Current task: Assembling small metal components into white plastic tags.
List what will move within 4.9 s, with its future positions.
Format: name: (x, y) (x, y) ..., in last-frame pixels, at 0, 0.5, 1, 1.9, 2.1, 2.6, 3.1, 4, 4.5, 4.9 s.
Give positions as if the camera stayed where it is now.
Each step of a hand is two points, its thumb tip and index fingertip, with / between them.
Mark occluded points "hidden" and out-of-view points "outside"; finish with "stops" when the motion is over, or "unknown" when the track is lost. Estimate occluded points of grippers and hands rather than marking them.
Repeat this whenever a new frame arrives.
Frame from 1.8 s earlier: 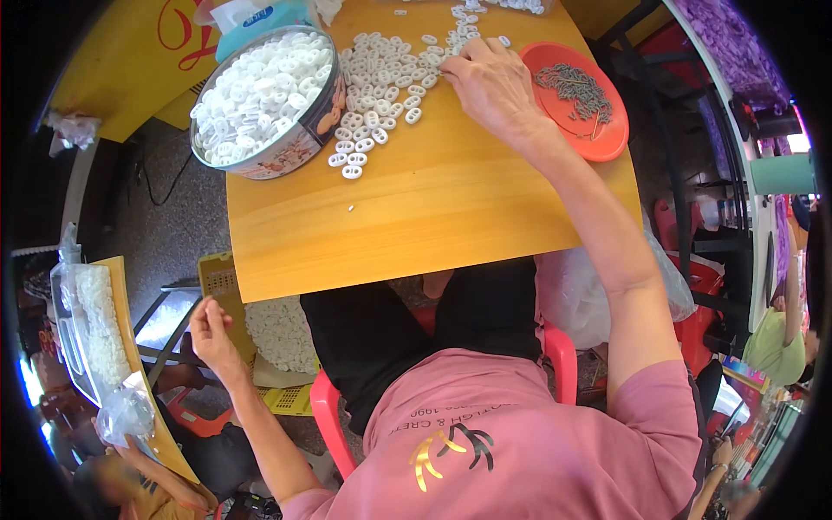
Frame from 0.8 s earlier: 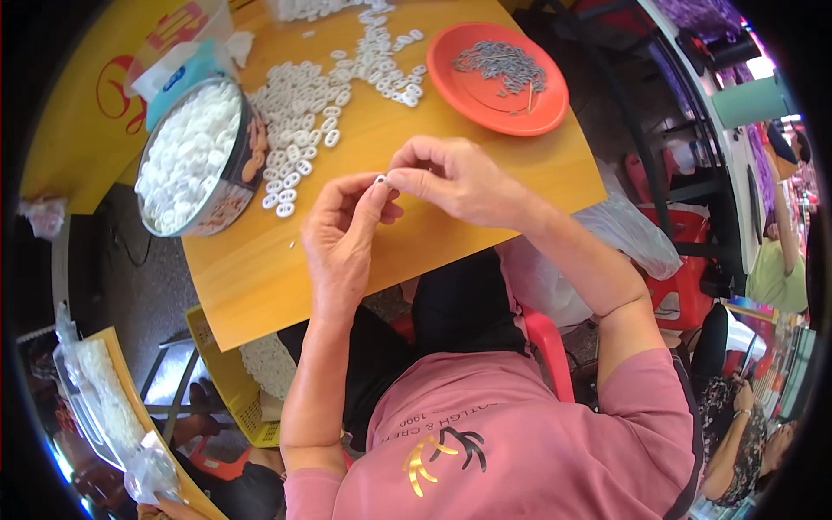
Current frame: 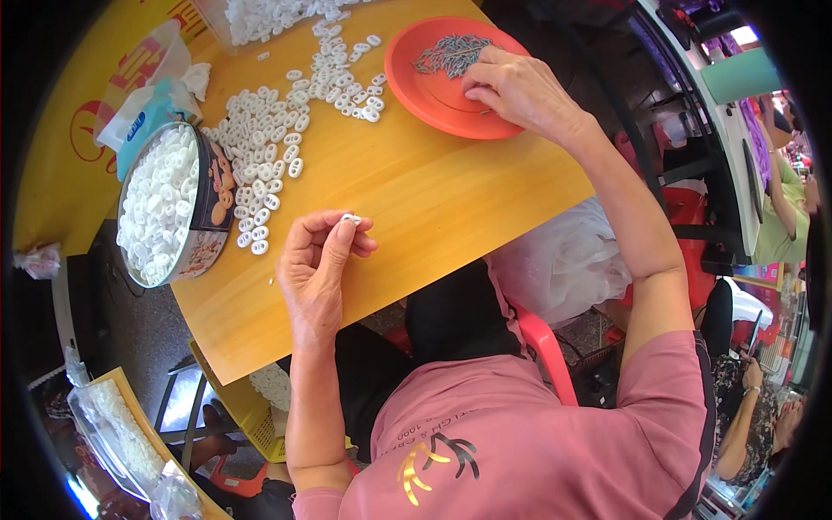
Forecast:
small metal pin: hidden hidden hidden hidden (499, 86) (370, 185) (362, 204) (356, 204) hidden hidden
right hand: (477, 88)/(477, 82) (478, 74)/(473, 68) (479, 68)/(466, 54) (494, 102)/(499, 96) (496, 95)/(500, 93) (383, 179)/(371, 173) (368, 196)/(363, 195) (359, 197)/(363, 193) (354, 202)/(361, 200) (355, 200)/(364, 193)

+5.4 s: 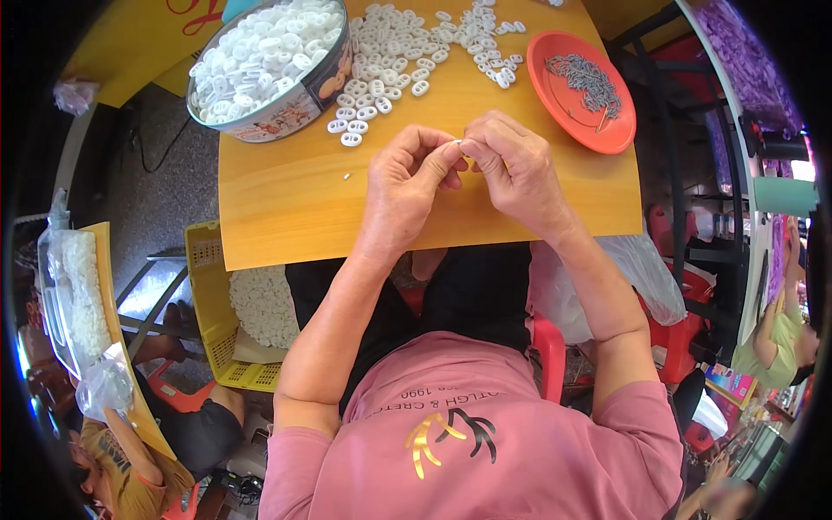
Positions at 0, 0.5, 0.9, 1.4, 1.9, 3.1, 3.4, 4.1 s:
white oval plastic tag: (458, 142) (417, 136) (421, 136) (426, 132) (425, 130) (420, 131) (429, 136) (393, 160)
white oval plastic tag shell: hidden hidden (448, 108) (444, 117) (441, 119) (427, 125) (436, 129) (397, 159)
left hand: (458, 144)/(457, 148) (410, 141)/(416, 139) (415, 139)/(420, 137) (423, 134)/(426, 138) (422, 131)/(425, 139) (418, 133)/(424, 136) (406, 139)/(422, 136) (392, 165)/(419, 152)
right hand: (465, 145)/(474, 146) (431, 86)/(425, 81) (451, 109)/(450, 101) (457, 108)/(449, 108) (452, 117)/(449, 111) (439, 128)/(437, 121) (455, 125)/(442, 113) (416, 157)/(402, 110)

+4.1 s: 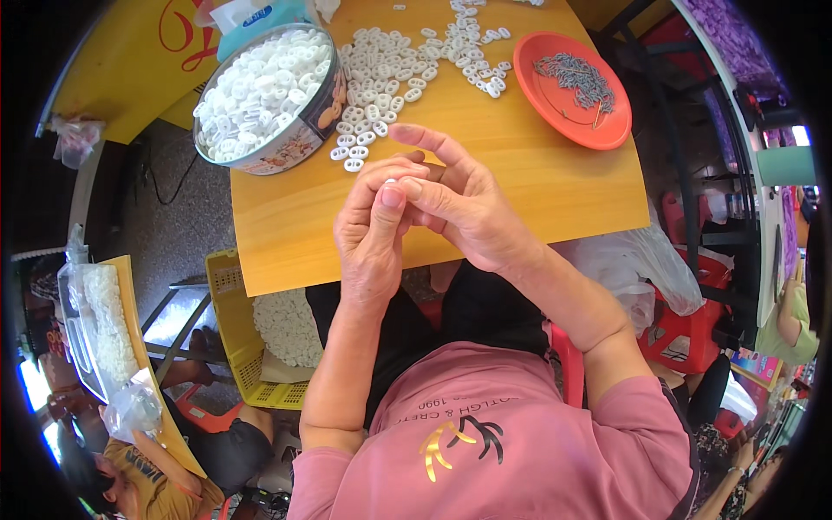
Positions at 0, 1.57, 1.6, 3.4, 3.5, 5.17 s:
left hand: (389, 189)/(414, 173) (404, 160)/(409, 146) (409, 157)/(413, 143) unknown
right hand: (411, 179)/(395, 134) (435, 129)/(431, 114) (437, 132)/(433, 118) (577, 104)/(579, 98) stops

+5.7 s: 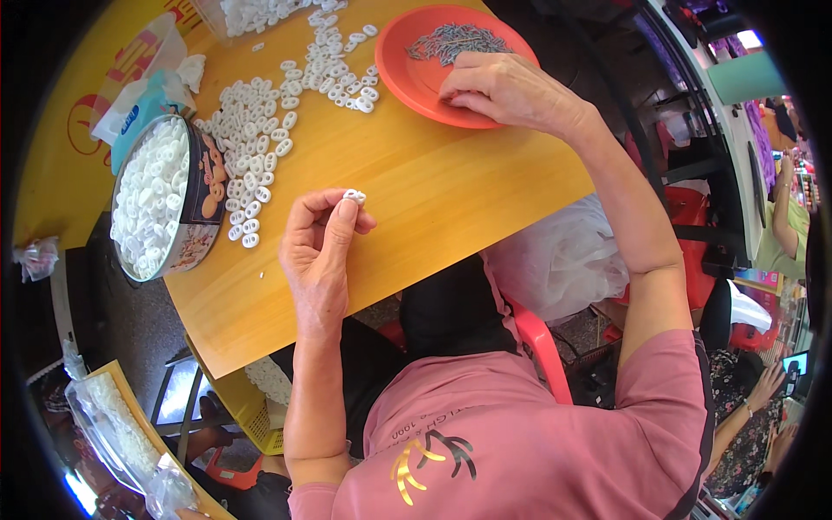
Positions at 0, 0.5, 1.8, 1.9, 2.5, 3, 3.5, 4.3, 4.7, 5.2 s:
white oval plastic tag: (355, 196) hidden (355, 194) (355, 192) (352, 192) (350, 191) (347, 187) (338, 184) (315, 201) (316, 209)
small metal pin: hidden hidden hidden hidden (358, 184) (358, 182) hidden hidden (321, 193) (321, 200)
right hand: (464, 97)/(455, 92) (479, 73)/(481, 66) (465, 63)/(470, 59) (450, 77)/(443, 67) (364, 176)/(357, 175) (362, 176)/(359, 175) (353, 181)/(363, 178) (348, 176)/(356, 175) (302, 143)/(296, 134) (321, 152)/(316, 142)

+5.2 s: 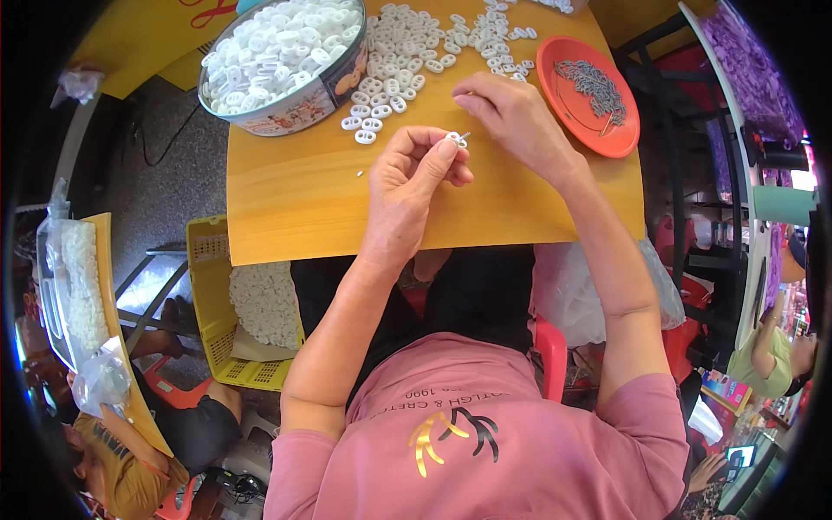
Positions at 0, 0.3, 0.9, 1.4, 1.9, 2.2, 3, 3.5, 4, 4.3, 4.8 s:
white oval plastic tag: (456, 139) (457, 138) (455, 132) (456, 132) (456, 129) (452, 129) (448, 154) (413, 170) (368, 172) (191, 237) hidden
white oval plastic tag shell: hidden (472, 106) (472, 120) (475, 123) (469, 127) (461, 125) (451, 149) (416, 167) (372, 170) (191, 237) hidden
left hand: (449, 143)/(453, 139) (449, 142)/(453, 136) (451, 133)/(452, 135) (453, 133)/(454, 138) (454, 132)/(454, 138) (453, 131)/(454, 136) (447, 154)/(472, 141) (418, 178)/(443, 165) (364, 171)/(385, 141) (194, 239)/(193, 220) (204, 261)/(183, 243)
right hand: (465, 100)/(461, 91) (482, 107)/(472, 101) (487, 125)/(470, 106) (486, 127)/(473, 109) (480, 133)/(469, 115) (472, 131)/(461, 115) (472, 150)/(458, 104) (440, 172)/(424, 105) (435, 172)/(419, 118) (517, 79)/(520, 75) (481, 110)/(479, 104)

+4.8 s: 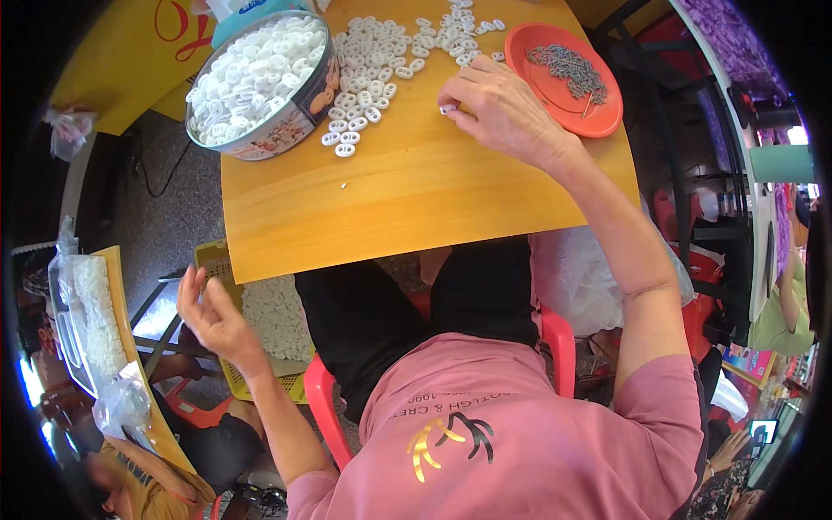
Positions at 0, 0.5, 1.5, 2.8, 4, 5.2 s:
white oval plastic tag: (446, 109) (434, 132) (448, 135) (439, 124) (445, 131) (416, 134)
small metal pin: hidden hidden hidden (447, 122) hidden (425, 128)
left hand: (210, 283)/(189, 269) (422, 150)/(424, 135) (444, 138)/(442, 133) (438, 126)/(439, 125) (448, 137)/(446, 136) (414, 137)/(417, 137)
right hand: (457, 109)/(455, 104) (450, 129)/(439, 125) (534, 81)/(535, 76) (458, 113)/(450, 114) (458, 127)/(467, 123) (439, 85)/(434, 86)

